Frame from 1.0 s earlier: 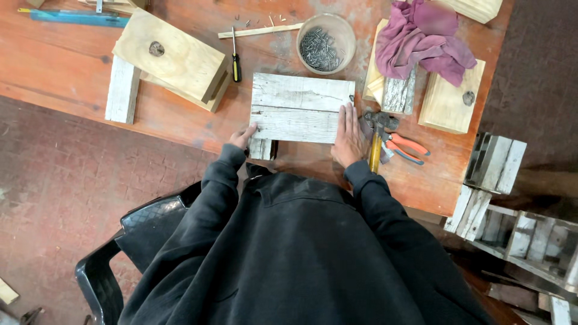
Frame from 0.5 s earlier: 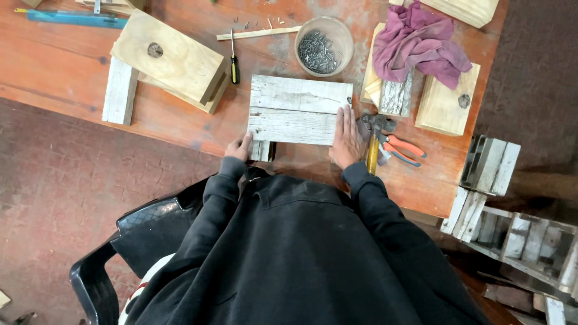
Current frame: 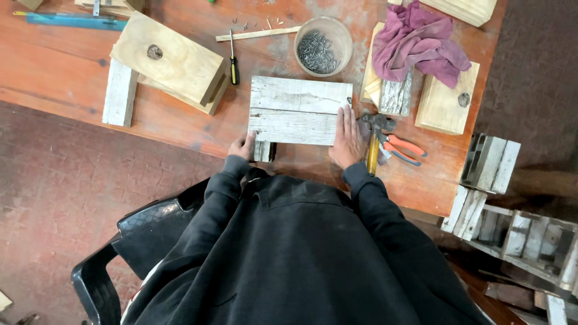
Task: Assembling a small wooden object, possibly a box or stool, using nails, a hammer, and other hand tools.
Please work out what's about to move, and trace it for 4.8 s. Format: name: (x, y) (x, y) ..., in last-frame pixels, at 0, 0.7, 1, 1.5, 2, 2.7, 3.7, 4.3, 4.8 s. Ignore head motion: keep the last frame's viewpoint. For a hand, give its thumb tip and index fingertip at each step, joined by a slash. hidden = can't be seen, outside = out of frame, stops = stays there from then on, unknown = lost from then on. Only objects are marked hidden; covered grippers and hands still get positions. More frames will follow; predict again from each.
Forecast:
small pale wood block: (373, 90) (373, 90) (373, 90) (373, 90) (373, 90) (373, 90) (373, 90) (373, 90) (355, 112)
left hand: (255, 131)/(251, 142) (255, 130)/(247, 139) (253, 134)/(246, 144) (267, 169)/(246, 135) (272, 163)/(247, 140) (272, 162)/(246, 139) (269, 162)/(245, 137) stops
right hand: (334, 148)/(341, 109) (336, 151)/(347, 112) (335, 149)/(347, 110) (337, 149)/(347, 111) (337, 149)/(348, 110) (335, 149)/(347, 111) (334, 150)/(347, 112) (380, 98)/(371, 99) (366, 118)/(366, 130)

